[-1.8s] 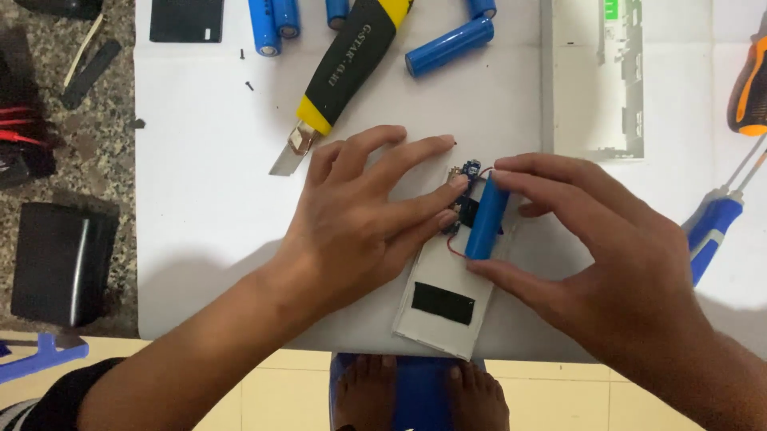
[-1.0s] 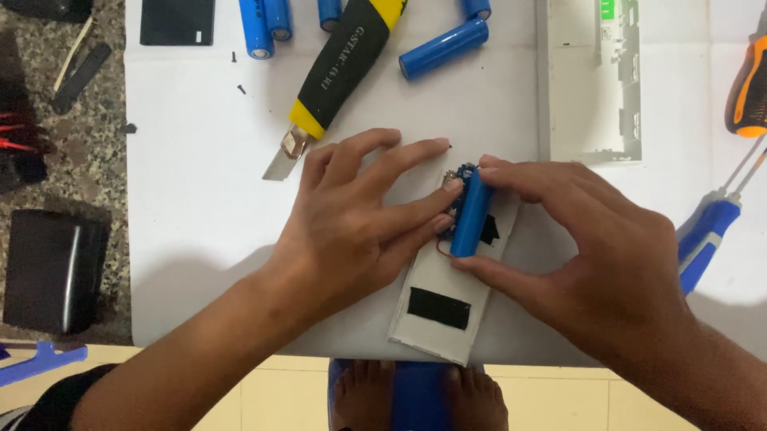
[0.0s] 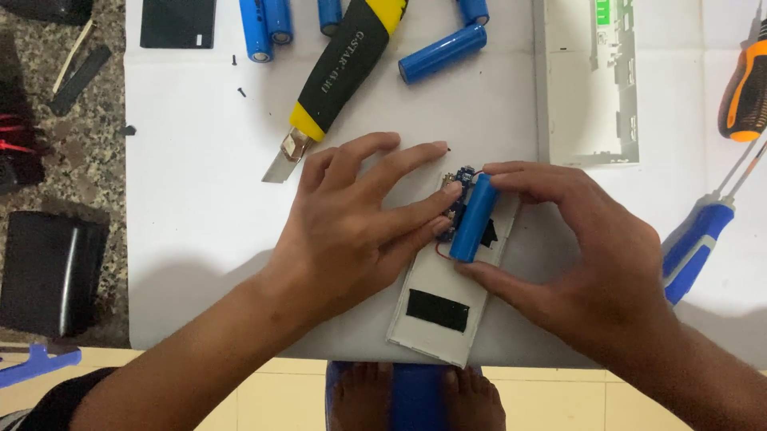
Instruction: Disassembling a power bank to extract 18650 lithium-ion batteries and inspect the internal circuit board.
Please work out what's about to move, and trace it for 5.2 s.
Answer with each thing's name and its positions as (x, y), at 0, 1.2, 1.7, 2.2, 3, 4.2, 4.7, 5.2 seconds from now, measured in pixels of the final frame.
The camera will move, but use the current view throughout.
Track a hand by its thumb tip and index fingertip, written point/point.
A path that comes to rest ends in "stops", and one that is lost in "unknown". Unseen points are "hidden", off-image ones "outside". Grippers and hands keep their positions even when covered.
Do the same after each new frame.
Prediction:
blue 18650 battery: (475, 218) (476, 217) (477, 213) (476, 217) (467, 232) (457, 244) (453, 250) (452, 251)
small blue circuit board: (454, 201) (453, 203) (452, 199) (454, 205) (444, 220) (433, 232) stops
white power bank cover with black foam pads: (451, 275) (451, 275) (450, 268) (450, 272) (443, 275) (437, 284) stops
left hand: (444, 222)/(458, 190) (446, 262)/(444, 128) (441, 241)/(438, 124) (445, 246)/(428, 132) (426, 263)/(428, 149) (418, 286)/(421, 167) (425, 291)/(427, 236) (431, 276)/(420, 239)
right hand: (463, 268)/(499, 180) (460, 263)/(503, 189) (463, 263)/(512, 195) (455, 264)/(509, 207) (452, 281)/(512, 232) (446, 290)/(499, 252) (433, 304)/(485, 252) (435, 301)/(471, 230)

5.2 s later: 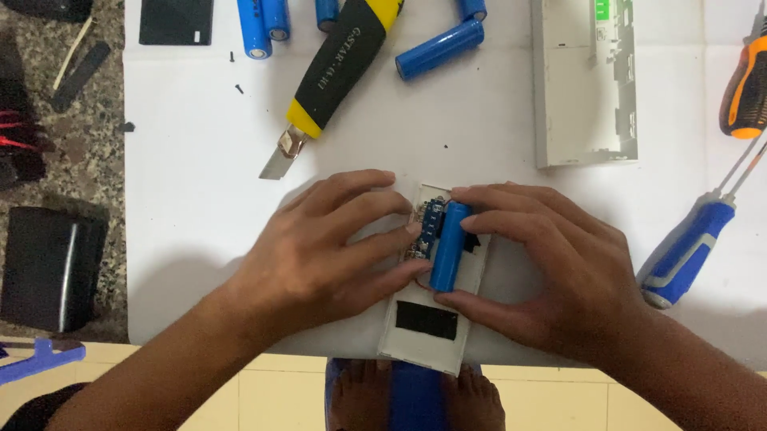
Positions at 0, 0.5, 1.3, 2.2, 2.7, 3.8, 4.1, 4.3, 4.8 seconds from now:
small blue circuit board: (428, 233) (429, 233) (424, 237) (430, 228) (435, 222) (434, 216) stops
left hand: (428, 272)/(417, 235) (426, 250)/(415, 234) (423, 283)/(432, 201) (423, 268)/(443, 199) (426, 250)/(446, 187) (428, 244)/(448, 194) (423, 219)/(449, 190) (425, 226)/(440, 190) (417, 241)/(439, 183)
right hand: (432, 297)/(468, 226) (440, 295)/(453, 228) (436, 296)/(454, 219) (436, 294)/(459, 233) (436, 291)/(459, 233) (437, 288)/(457, 233) (438, 293)/(456, 233) (441, 295)/(456, 232) (435, 289)/(435, 229)

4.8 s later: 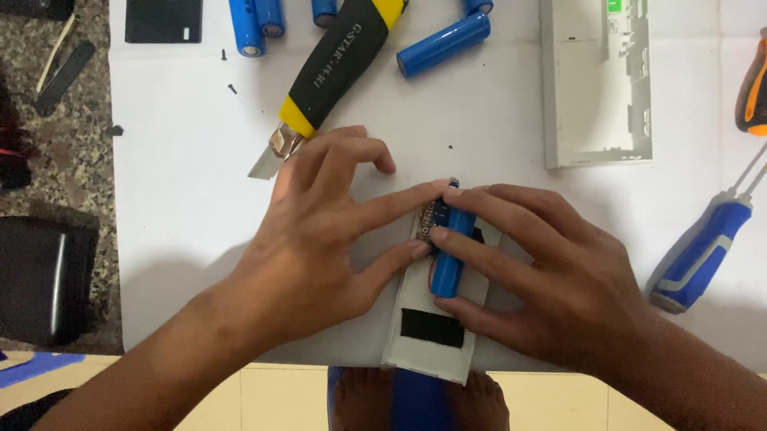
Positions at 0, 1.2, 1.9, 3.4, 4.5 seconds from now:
blue 18650 battery: (453, 251) (452, 252) (452, 249) (469, 247) (462, 243)
left hand: (419, 246)/(442, 186) (421, 248)/(440, 197) (423, 251)/(441, 195) (436, 248)/(446, 198) (436, 249)/(445, 197)
right hand: (438, 295)/(439, 235) (449, 325)/(467, 212) (434, 299)/(463, 228) (453, 292)/(478, 214) (452, 292)/(464, 222)

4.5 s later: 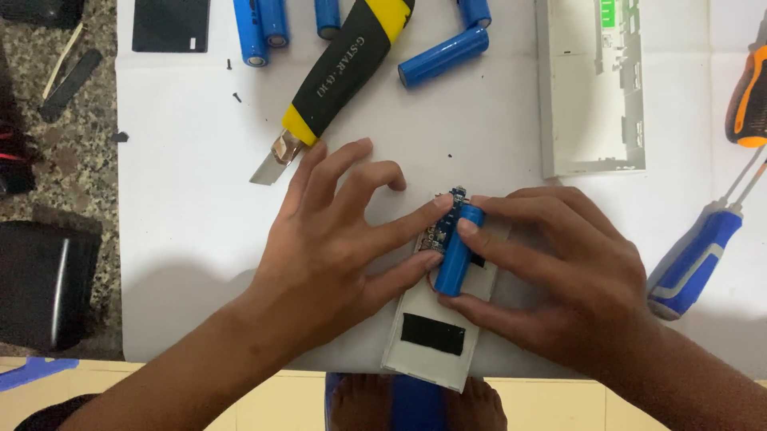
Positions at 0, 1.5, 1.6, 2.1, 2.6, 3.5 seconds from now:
left hand: (434, 256)/(443, 205) (433, 260)/(445, 205) (435, 260)/(445, 206) (437, 259)/(444, 206) (441, 267)/(444, 206) (455, 278)/(445, 204)
right hand: (449, 299)/(461, 230) (453, 319)/(477, 222) (453, 318)/(478, 223) (446, 304)/(469, 224) (445, 302)/(464, 226) (454, 310)/(464, 223)

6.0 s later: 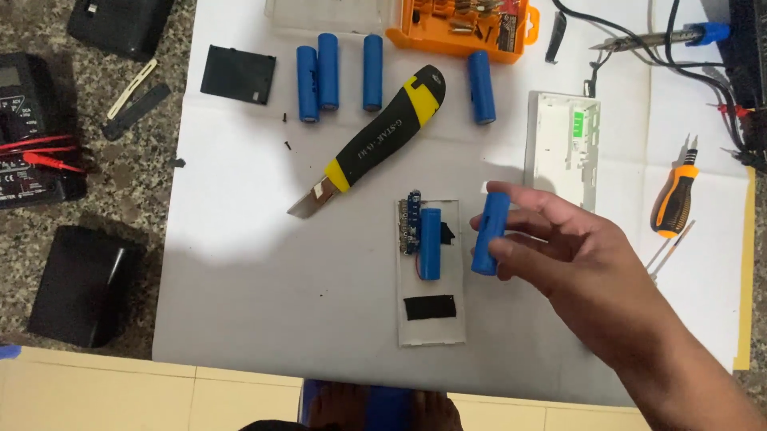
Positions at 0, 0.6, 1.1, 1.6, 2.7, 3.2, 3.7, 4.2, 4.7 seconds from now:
small blue circuit board: (410, 223) (410, 223) (410, 223) (410, 223) hidden (417, 239) hidden hidden hidden
blue 18650 battery: (490, 232) (496, 230) (501, 230) (485, 245) (462, 239) (455, 237) stops
right hand: (498, 245)/(488, 189) (486, 282)/(486, 211) (529, 208)/(478, 226) (488, 273)/(488, 217) (466, 240)/(471, 234) (459, 247)/(464, 206) (458, 252)/(447, 202) (454, 246)/(456, 199) (457, 245)/(456, 200)

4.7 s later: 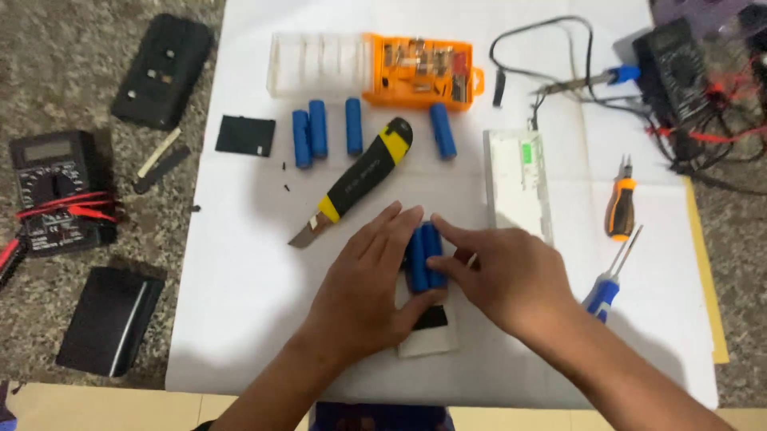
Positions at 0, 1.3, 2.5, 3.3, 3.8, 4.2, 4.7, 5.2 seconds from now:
blue 18650 battery: (416, 260) (418, 266) (418, 246) (416, 241) (411, 239) stops
small blue circuit board: hidden hidden (393, 231) (389, 214) stops
white power bank cover with black foam pads: (423, 291) (426, 294) (427, 273) (424, 275) (420, 271) stops
blue 18650 battery: (433, 254) (433, 260) (429, 236) (429, 233) (423, 229) stops
blue 18650 battery: (442, 131) (434, 143) (464, 286) (464, 288) (467, 293) (460, 282) (449, 288) (451, 288)
left hand: (443, 294)/(422, 216) (446, 298)/(433, 218) (433, 278)/(415, 220) (439, 288)/(430, 235) (460, 327)/(441, 255) (456, 323)/(432, 240) (454, 324)/(433, 242) (456, 317)/(450, 254)
right hand: (438, 259)/(435, 223) (443, 155)/(440, 122) (459, 318)/(460, 279) (465, 305)/(459, 285) (469, 302)/(460, 266) (455, 310)/(460, 265) (449, 313)/(452, 265) (442, 300)/(454, 267)

